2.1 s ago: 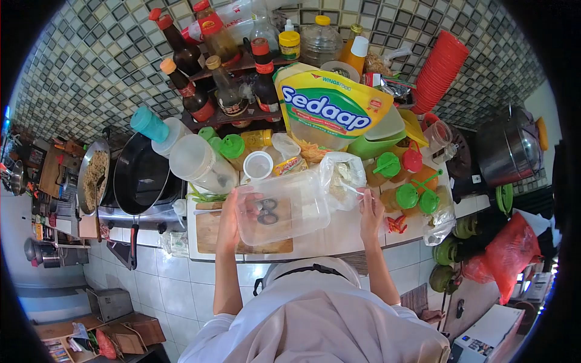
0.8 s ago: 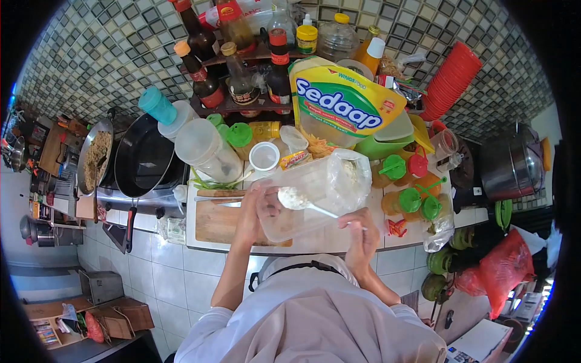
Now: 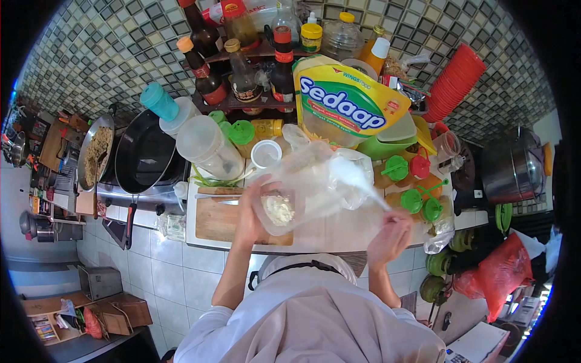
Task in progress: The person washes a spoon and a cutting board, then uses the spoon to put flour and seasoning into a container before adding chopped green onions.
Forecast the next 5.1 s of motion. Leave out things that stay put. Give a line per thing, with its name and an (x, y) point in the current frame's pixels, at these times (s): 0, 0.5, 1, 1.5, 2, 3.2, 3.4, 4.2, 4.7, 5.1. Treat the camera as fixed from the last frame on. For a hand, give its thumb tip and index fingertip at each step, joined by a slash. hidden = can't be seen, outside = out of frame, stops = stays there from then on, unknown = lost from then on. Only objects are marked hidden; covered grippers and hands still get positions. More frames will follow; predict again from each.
clear rectangular plastic container: (300, 189) (290, 192) (284, 191) (294, 190) (288, 182) (301, 188) (297, 186) (270, 175) (285, 182) (288, 184)
white plastic spoon: (365, 187) (353, 184) (356, 191) (355, 192) (365, 187) (296, 202) (308, 193) (353, 191) (354, 194) (360, 192)
left hand: (251, 183)/(271, 176) (236, 188)/(257, 182) (234, 186)/(258, 179) (245, 184)/(266, 178) (243, 185)/(258, 175) (252, 186)/(272, 180) (248, 184)/(267, 177) (222, 183)/(247, 173) (235, 182)/(256, 175) (238, 184)/(258, 176)
right hand: (399, 219)/(382, 215) (365, 194)/(361, 189) (372, 199)/(366, 200) (376, 197)/(364, 200) (396, 201)/(381, 204) (325, 222)/(319, 215) (336, 222)/(330, 215) (364, 204)/(360, 203) (373, 199)/(363, 207) (385, 200)/(374, 206)

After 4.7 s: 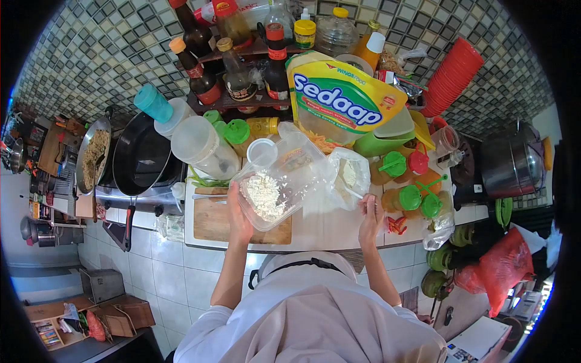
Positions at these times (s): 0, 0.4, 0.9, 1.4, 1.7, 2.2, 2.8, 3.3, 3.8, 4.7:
clear rectangular plastic container: (281, 181) (285, 182) (286, 182) (284, 179) (292, 184) (292, 188) (297, 191) stops
white plastic spoon: (352, 191) (358, 188) (361, 190) (372, 186) (303, 197) (295, 209) (295, 194) (310, 189) (321, 207) (297, 204)
left hand: (232, 182)/(252, 174) (234, 184)/(254, 175) (236, 183)/(254, 174) (237, 183)/(251, 174) (243, 182)/(259, 174) (243, 184)/(261, 177) (244, 185)/(265, 179) (241, 186)/(260, 178) (245, 183)/(264, 178) (245, 184)/(268, 178)
right hand: (371, 196)/(362, 204) (383, 197)/(372, 203) (392, 200)/(380, 204) (410, 199)/(397, 203) (349, 202)/(339, 208) (327, 218)/(321, 219) (323, 204)/(319, 205) (334, 218)/(331, 213) (354, 204)/(347, 208) (323, 235)/(319, 225)

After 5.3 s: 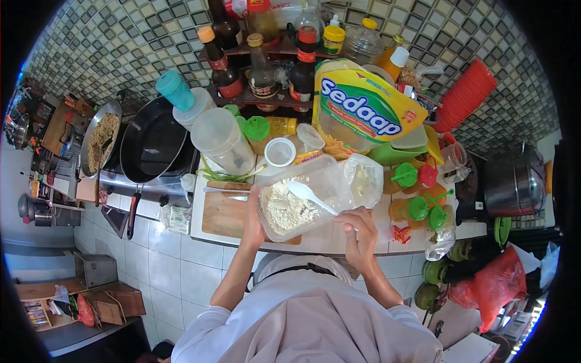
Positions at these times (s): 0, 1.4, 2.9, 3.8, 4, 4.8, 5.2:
clear rectangular plastic container: (302, 197) (253, 204) (243, 225) (235, 220) stops
white plastic spoon: (314, 198) (314, 136) (310, 139) (312, 141) (311, 143) (318, 152) (315, 150)
small clear plastic bag of white powder: (310, 138) (310, 138) (310, 138) (310, 138) (310, 138) (315, 143) (309, 151)
left hand: (252, 186)/(274, 182) (212, 183)/(232, 184) (216, 198)/(225, 198) (228, 203)/(227, 183) (299, 168)/(297, 160) (315, 126)/(314, 124) (308, 136)/(308, 132)
right hand: (341, 226)/(337, 221) (334, 149)/(332, 148) (321, 142)/(321, 142) (324, 145)/(324, 144) (324, 147)/(323, 146) (327, 156)/(325, 155) (328, 148)/(326, 150)

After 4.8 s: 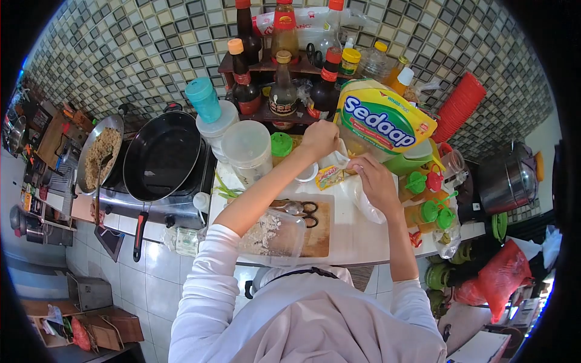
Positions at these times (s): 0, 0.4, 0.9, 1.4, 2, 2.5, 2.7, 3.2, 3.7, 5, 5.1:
white plastic spoon: (348, 163) (341, 163) (337, 168) (340, 174) (346, 175) (351, 174) (348, 166) (350, 166) (350, 166) (266, 222) (266, 224)
left hand: (336, 142)/(334, 139) (330, 152)/(329, 147) (324, 160)/(326, 154) (322, 159)/(324, 153) (328, 157)/(323, 153) (339, 179)/(337, 165) (315, 198)/(315, 183) (246, 203)/(251, 196) (256, 207)/(260, 199) (209, 202)/(210, 198) (208, 202)/(210, 199)
right hand: (357, 167)/(354, 166) (354, 160)/(351, 162) (346, 173)/(344, 172) (350, 177)/(347, 176) (368, 189)/(358, 187) (368, 187)/(360, 185) (369, 182)/(360, 182) (372, 181)/(363, 181) (374, 180)/(364, 181) (305, 229)/(294, 233) (298, 236)/(287, 235)

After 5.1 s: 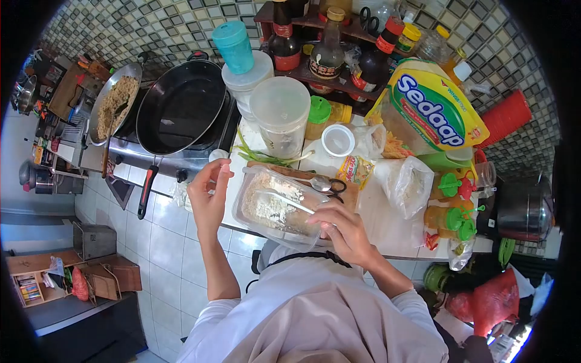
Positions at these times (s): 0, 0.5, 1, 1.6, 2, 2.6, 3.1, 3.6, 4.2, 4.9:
white plastic spoon: (290, 201) (382, 155) (382, 142) (388, 149) (392, 155) (398, 155) (311, 192) (284, 200) (331, 179) (418, 184)
left hand: (226, 166)/(228, 162) (231, 163)/(232, 159) (238, 158)/(240, 152) (241, 159)/(242, 155) (242, 159)/(243, 155) (241, 158)/(242, 154) (238, 159)/(239, 154) (233, 161)/(234, 156) (238, 159)/(239, 155) (236, 155)/(237, 151)
right hand: (324, 221)/(313, 219) (416, 183)/(402, 181) (389, 146)/(388, 146) (406, 163)/(398, 160) (414, 173)/(405, 170) (426, 181)/(413, 178) (352, 214)/(340, 212) (316, 236)/(305, 227) (379, 208)/(361, 202) (426, 191)/(424, 185)

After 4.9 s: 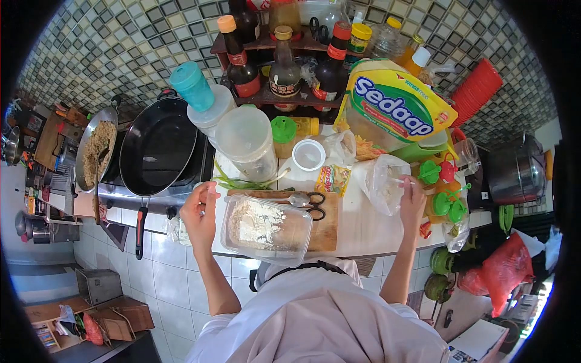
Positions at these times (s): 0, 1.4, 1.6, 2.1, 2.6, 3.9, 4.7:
small yellow seasoning sachet: (333, 179) (333, 179) (333, 179) (333, 179) (333, 180) (246, 224) (239, 230)
left hand: (213, 188)/(214, 184) (214, 191)/(215, 185) (212, 190)/(213, 184) (223, 202)/(216, 190) (225, 205)/(220, 195) (250, 230)/(243, 220) (246, 234)/(238, 227)
right hand: (405, 184)/(402, 179) (393, 187)/(391, 192) (397, 195)/(397, 197) (340, 200)/(336, 185) (338, 201)/(339, 182) (254, 223)/(243, 203) (263, 219)/(264, 213)

